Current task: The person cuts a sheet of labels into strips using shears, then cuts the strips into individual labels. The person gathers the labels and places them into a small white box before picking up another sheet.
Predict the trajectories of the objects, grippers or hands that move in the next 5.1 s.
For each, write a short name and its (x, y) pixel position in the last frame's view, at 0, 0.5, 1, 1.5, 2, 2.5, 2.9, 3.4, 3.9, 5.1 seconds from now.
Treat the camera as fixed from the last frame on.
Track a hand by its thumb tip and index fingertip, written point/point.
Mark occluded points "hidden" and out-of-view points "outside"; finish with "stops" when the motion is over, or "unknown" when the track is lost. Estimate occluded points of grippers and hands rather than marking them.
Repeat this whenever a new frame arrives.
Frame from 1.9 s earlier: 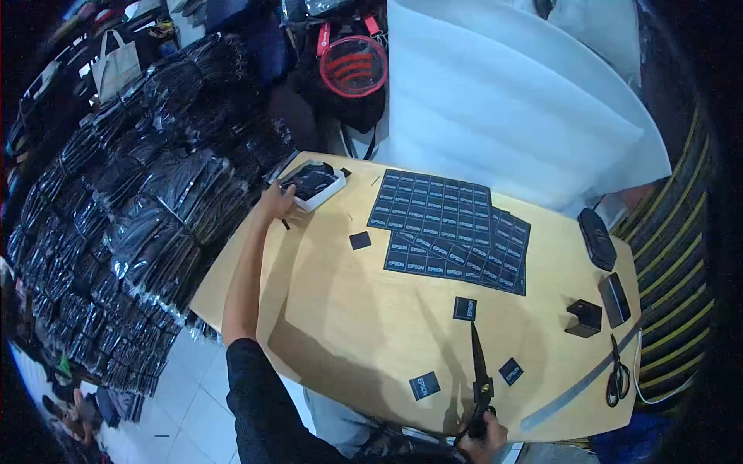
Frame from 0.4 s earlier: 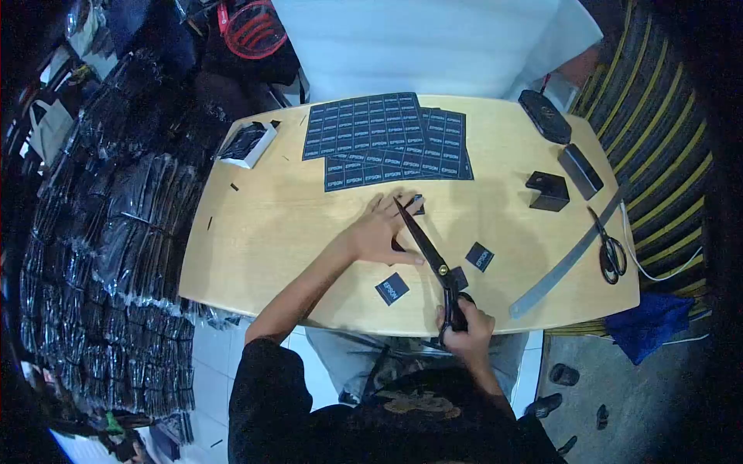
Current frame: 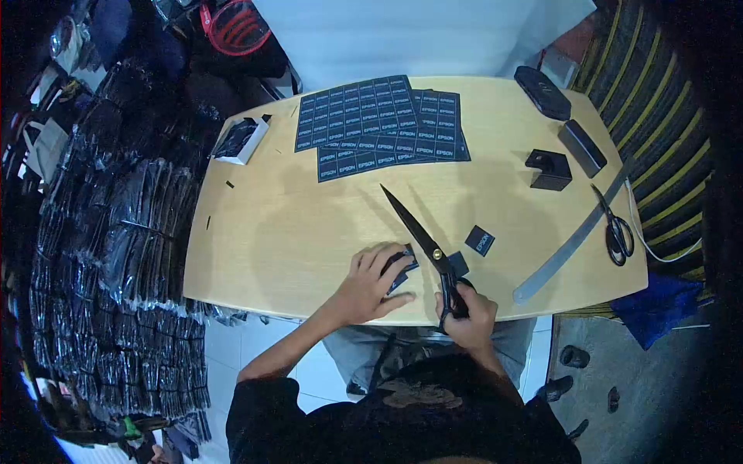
large black shears: (438, 255) (438, 259) (436, 258) (437, 255) (444, 253) (447, 254) (445, 251) (435, 251) (432, 252) (477, 194)
small dark square label: (457, 264) (457, 264) (479, 269) (477, 265) hidden hidden hidden hidden hidden hidden
dark EPSON label sheet: (354, 113) (354, 113) (354, 113) (354, 113) (354, 113) (354, 113) (355, 113) (350, 121) (339, 125) (304, 206)
dark EPSON label sheet: (392, 145) (392, 145) (392, 145) (392, 145) (392, 145) (392, 145) (392, 145) (407, 139) (394, 124) (375, 210)
left hand: (412, 306)/(408, 258) (419, 262)/(416, 249) (467, 272)/(483, 256) (465, 276)/(485, 259) (393, 196)/(388, 188) (248, 128)/(229, 118) (389, 156)/(378, 114) (397, 163)/(384, 127) (370, 138)/(362, 128) (347, 226)/(344, 221)
right hand: (440, 300)/(455, 287) (442, 299)/(459, 292) (446, 302)/(457, 291) (441, 301)/(456, 288) (443, 298)/(457, 286) (442, 302)/(457, 288) (445, 295)/(458, 285) (440, 297)/(454, 287) (442, 299)/(453, 292) (489, 242)/(500, 227)

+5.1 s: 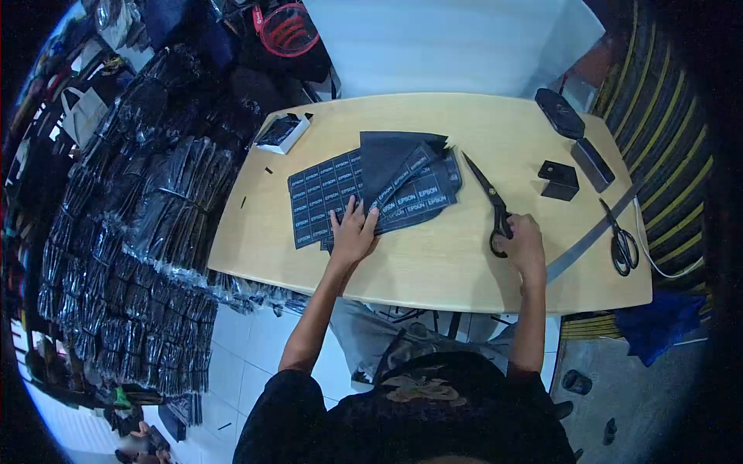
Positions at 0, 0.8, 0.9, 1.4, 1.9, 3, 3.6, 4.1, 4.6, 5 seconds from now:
dark EPSON label sheet: (337, 195) (354, 192) (351, 192) (308, 204) (273, 229) (295, 200) (270, 219) stops
dark EPSON label sheet: hidden (402, 196) (401, 194) (367, 198) (325, 208) (306, 195) (280, 211) stops
dark EPSON label sheet: hidden hidden hidden (404, 192) (373, 190) (366, 173) (342, 177) stops
dark EPSON label sheet: (401, 203) (425, 220) (426, 219) (419, 215) (416, 211) (422, 176) (422, 176) (422, 176) (420, 168) (419, 167)
left hand: (375, 213)/(373, 211) (395, 233)/(389, 207) (392, 228)/(387, 204) (362, 222)/(340, 198) (324, 236)/(298, 216) (380, 214)/(344, 183) (394, 213)/(370, 176) (423, 227)/(405, 190) (406, 199)/(398, 179) (391, 180)/(390, 177)
right hand: (500, 238)/(511, 225) (450, 243)/(464, 216) (451, 243)/(464, 215) (451, 240)/(463, 208) (403, 243)/(414, 206) (428, 174)/(420, 143) (411, 166)/(414, 150) (411, 175)/(414, 147) (413, 159)/(417, 141) (413, 165)/(416, 143)

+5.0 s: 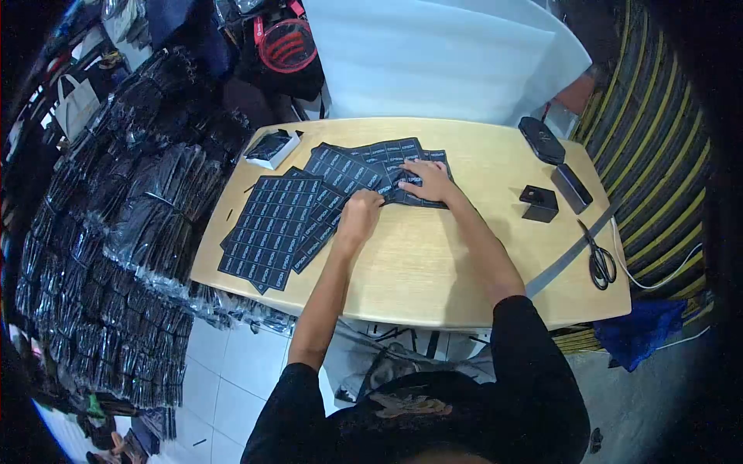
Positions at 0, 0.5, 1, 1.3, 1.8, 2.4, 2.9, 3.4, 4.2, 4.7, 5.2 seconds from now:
dark EPSON label sheet: (268, 231) (268, 231) (268, 231) (253, 244) (254, 242) (254, 242) (254, 242) (254, 242) (261, 231) (264, 232) (267, 233)
dark EPSON label sheet: (290, 220) (290, 220) (290, 220) (268, 231) stops
dark EPSON label sheet: (341, 186) (341, 186) (318, 192) (314, 191) (327, 189) stops
dark EPSON label sheet: (389, 161) (379, 159) (376, 159) (376, 161) (379, 167) (380, 150) (404, 142) (414, 145) stops
left hand: (380, 201)/(379, 198) (380, 217)/(380, 213) (353, 214)/(324, 194) (341, 208)/(311, 197) (331, 206)/(326, 197) (376, 215)/(358, 189) unknown
right hand: (400, 187)/(403, 166) (392, 186)/(407, 156) (391, 195)/(405, 158) (397, 180)/(403, 164) (412, 160)/(420, 170) (417, 142)/(421, 146) (420, 163)/(435, 148) (435, 180)/(452, 155) (476, 246)/(491, 233) (481, 250)/(494, 235) (482, 260)/(494, 248)

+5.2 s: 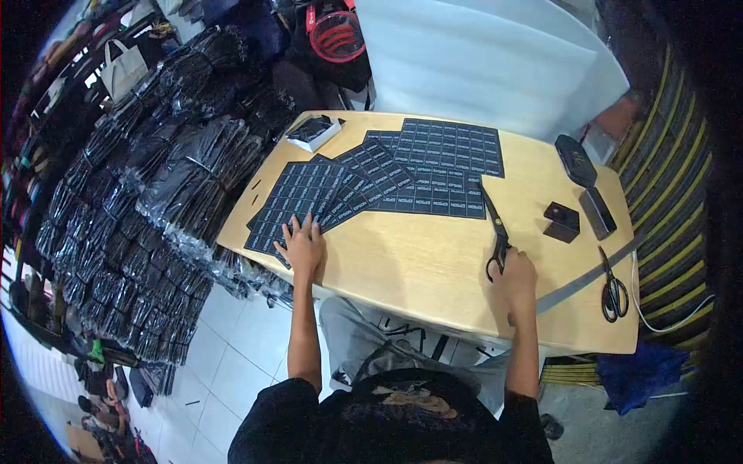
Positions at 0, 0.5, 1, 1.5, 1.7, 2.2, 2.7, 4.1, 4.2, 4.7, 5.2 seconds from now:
large black shears: (498, 225) (501, 235) (485, 292) (504, 304) (516, 311) (553, 284) (535, 258) (504, 333) (511, 325) (510, 317) (494, 400)
dark EPSON label sheet: (297, 209) (327, 209) (386, 293) (444, 298) (439, 299) (446, 265) (428, 233) (427, 282) (428, 286) (431, 284) (444, 283)
left hand: (316, 226)/(307, 215) (308, 242)/(310, 226) (352, 303)/(360, 287) (434, 290)/(429, 278) (432, 289)/(428, 271) (388, 277)/(408, 253) (372, 247)/(378, 236) (439, 334)/(449, 346) (438, 340)/(448, 350) (448, 340)/(451, 341) (464, 333)/(466, 331)
right hand: (497, 267)/(510, 258) (504, 266)/(513, 264) (467, 351)/(463, 345) (457, 358)/(478, 342) (441, 342)/(476, 322) (508, 276)/(524, 270) (537, 261)/(549, 262) (464, 372)/(480, 363) (470, 361)/(483, 355) (471, 359)/(487, 360) (463, 438)/(482, 423)

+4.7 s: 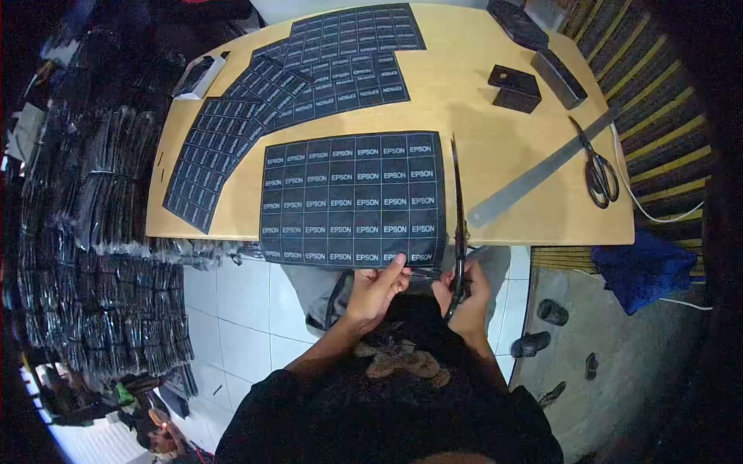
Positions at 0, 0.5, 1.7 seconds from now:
large black shears: (461, 232) (476, 331) (443, 279)
dark EPSON label sheet: (352, 200) (363, 196) (384, 196)
left hand: (398, 262)/(403, 262) (414, 251)/(417, 247) (433, 256)/(432, 248)
right hand: (433, 281)/(455, 278) (452, 373)/(472, 348) (436, 344)/(438, 336)

